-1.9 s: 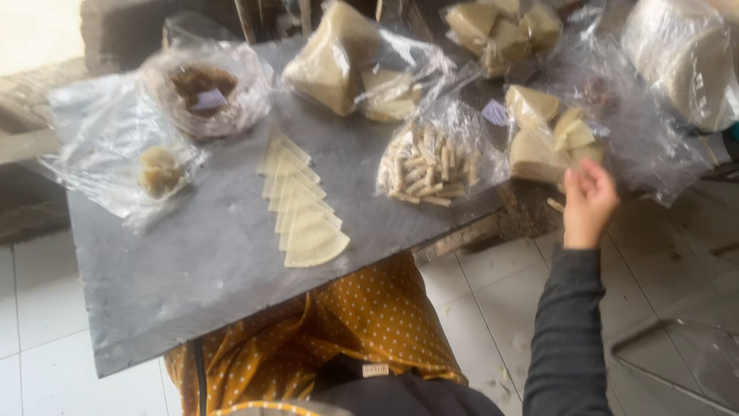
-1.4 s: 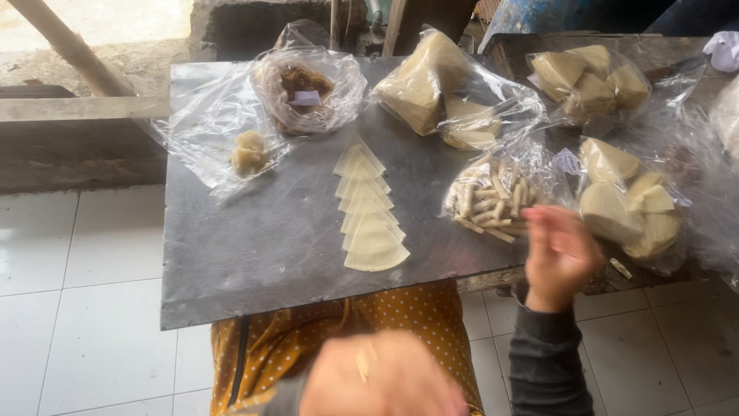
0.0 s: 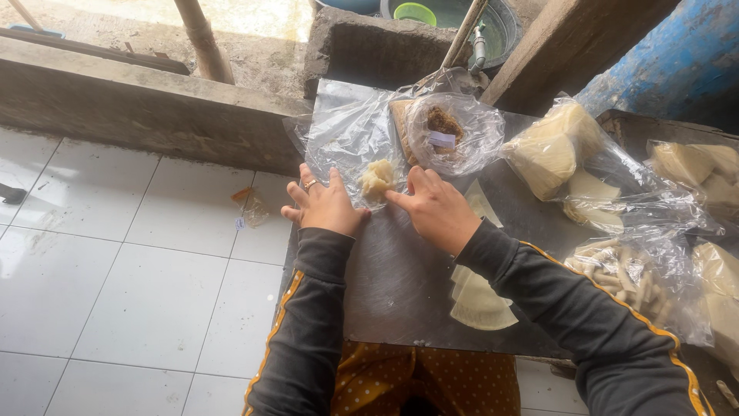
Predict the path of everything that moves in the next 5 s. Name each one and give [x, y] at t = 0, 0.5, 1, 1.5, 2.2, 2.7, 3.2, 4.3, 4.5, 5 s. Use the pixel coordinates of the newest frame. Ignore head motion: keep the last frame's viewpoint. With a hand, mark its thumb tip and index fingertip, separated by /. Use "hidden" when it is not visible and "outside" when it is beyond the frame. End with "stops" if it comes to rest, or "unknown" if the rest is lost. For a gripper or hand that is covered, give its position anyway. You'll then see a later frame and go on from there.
left hand: [369, 212]/[330, 170] [372, 213]/[326, 171] [372, 216]/[328, 164] [456, 285]/[446, 255] [500, 343]/[498, 295] [500, 346]/[499, 297] stops
right hand: [411, 201]/[386, 190] [415, 204]/[385, 196] [456, 203]/[441, 198] [529, 279]/[511, 263] [521, 277]/[502, 254] [501, 285]/[491, 255] [508, 272]/[492, 239] [513, 281]/[490, 252] [504, 287]/[481, 258] [512, 287]/[486, 258]

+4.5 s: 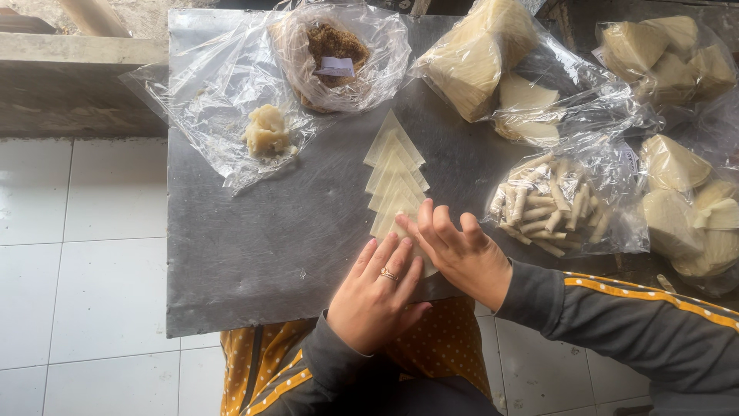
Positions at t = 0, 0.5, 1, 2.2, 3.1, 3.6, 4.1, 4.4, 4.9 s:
left hand: [425, 305]/[419, 256] [425, 304]/[418, 256] [426, 305]/[419, 256] [427, 306]/[419, 256] [426, 305]/[418, 256] [426, 306]/[419, 256] [427, 306]/[418, 256] [432, 314]/[417, 262] [375, 213]/[382, 191]
right hand: [432, 237]/[402, 211] [441, 235]/[407, 210] [439, 214]/[401, 186] [454, 189]/[403, 166] [449, 201]/[396, 180] [449, 188]/[393, 168] [462, 179]/[398, 158] [464, 183]/[401, 160] [457, 188]/[395, 171]

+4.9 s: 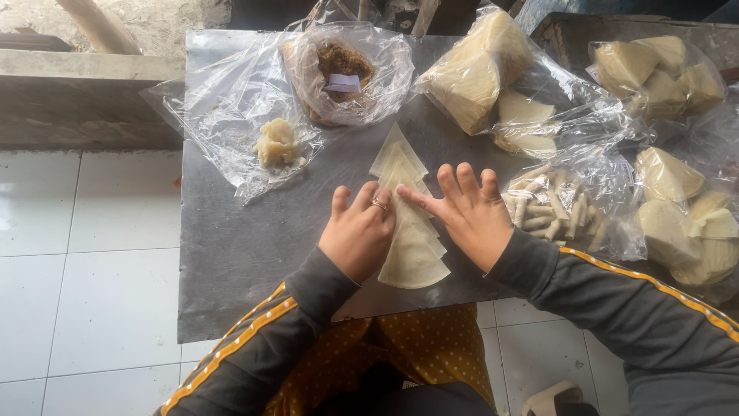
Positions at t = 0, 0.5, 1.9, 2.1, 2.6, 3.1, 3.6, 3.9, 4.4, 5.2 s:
thin translucent triangular pastry wrapper: [397, 151] [397, 151] [397, 151] [397, 151] [397, 151] [397, 151] [400, 147] [402, 143] [429, 121] [315, 249]
left hand: [379, 223]/[386, 202] [382, 223]/[385, 209] [382, 223]/[383, 217] [380, 225]/[384, 217] [379, 225]/[384, 217] [381, 225]/[386, 217] [381, 225]/[385, 219] [386, 224]/[389, 215] [394, 222]/[389, 208] [328, 265]/[329, 240]
right hand: [458, 201]/[398, 184] [459, 186]/[402, 163] [452, 165]/[397, 146] [461, 164]/[406, 144] [449, 173]/[395, 162] [449, 162]/[396, 145] [453, 149]/[406, 129] [445, 142]/[409, 120] [435, 137]/[439, 112] [437, 210]/[439, 157]

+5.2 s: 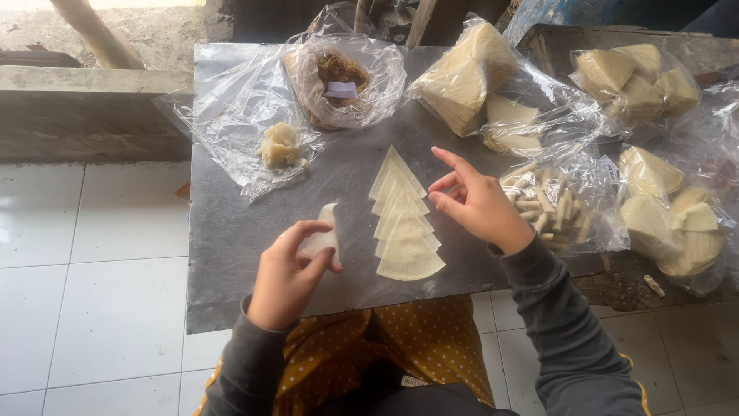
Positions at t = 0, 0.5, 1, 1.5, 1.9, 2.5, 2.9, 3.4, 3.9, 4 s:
left hand: [334, 248]/[335, 225] [310, 236]/[298, 222] [379, 200]/[384, 185] [378, 199]/[383, 188] [380, 199]/[383, 187] [319, 251]/[318, 234] [314, 286]/[310, 257] stops
right hand: [434, 198]/[435, 149] [426, 159]/[398, 154] [421, 163]/[399, 159] [426, 149]/[400, 138] [427, 155]/[398, 146] [446, 167]/[431, 146] [363, 243]/[336, 223] [328, 183]/[304, 170] [360, 162]/[337, 155] [360, 179]/[335, 175]

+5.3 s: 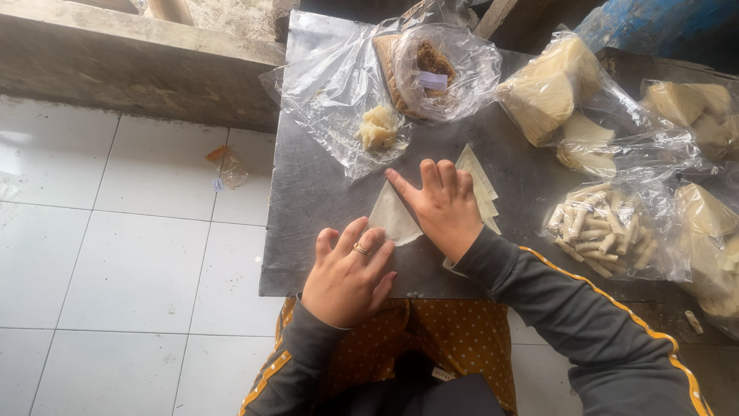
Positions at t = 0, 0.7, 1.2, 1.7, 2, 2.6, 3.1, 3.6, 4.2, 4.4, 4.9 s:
small white paper scoop: [432, 81] [432, 81] [426, 86] [425, 78] [449, 79] [445, 106] [427, 219] [413, 216] [413, 218] [418, 217] [450, 195]
small portion of brown filling: hidden hidden hidden hidden hidden [436, 109] [420, 223] [410, 226] [403, 231] [403, 231] [409, 227]
left hand: [389, 274]/[389, 244] [389, 279]/[389, 250] [388, 282]/[390, 254] [391, 281]/[390, 254] [390, 281]/[387, 258] [389, 279]/[388, 257] [392, 266]/[394, 243] [393, 262]/[395, 241] [393, 261]/[393, 239] [393, 253]/[393, 236] [403, 239]/[401, 220]
right hand: [426, 193]/[390, 170] [449, 172]/[429, 137] [433, 88]/[446, 69] [433, 73]/[445, 60] [457, 77]/[473, 67] [460, 106]/[481, 98] [446, 213]/[457, 205] [431, 227]/[434, 225] [428, 240]/[432, 242] [436, 237]/[442, 241] [465, 200]/[489, 207]

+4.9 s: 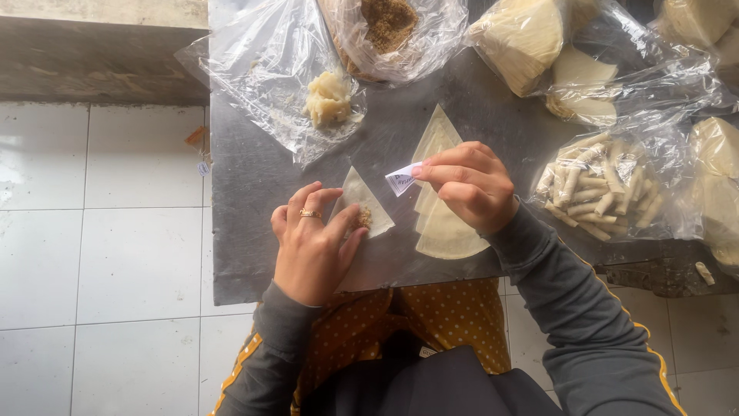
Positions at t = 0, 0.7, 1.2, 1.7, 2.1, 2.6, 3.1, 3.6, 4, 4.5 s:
thin translucent triangular pastry wrapper: [360, 206] [360, 206] [360, 206] [360, 206] [360, 206] [360, 206] [360, 206] [360, 206] [360, 206] [368, 219]
small white paper scoop: [402, 179] [411, 176] [413, 177] [414, 176] [412, 174] [414, 173] [424, 158] [401, 19] [400, 31] [400, 31]
small portion of brown filling: [364, 217] [365, 217] [360, 221] [362, 219] [363, 218] [365, 216] [363, 218] [357, 217] [357, 217] [370, 232]
left hand: [360, 230]/[355, 210] [354, 228]/[360, 223] [370, 235]/[362, 207] [368, 226]/[367, 219] [370, 227]/[369, 218] [359, 229]/[355, 218] [359, 228]/[353, 217] [329, 206]/[319, 206] [317, 242]/[327, 225] [333, 256]/[344, 242]
right hand: [423, 182]/[448, 191] [425, 177]/[456, 184] [430, 176]/[459, 184] [427, 175]/[460, 183] [428, 174]/[457, 181] [432, 170]/[459, 178] [441, 154]/[472, 152] [419, 17]/outside [401, 229]/[403, 188] [398, 231]/[408, 193]

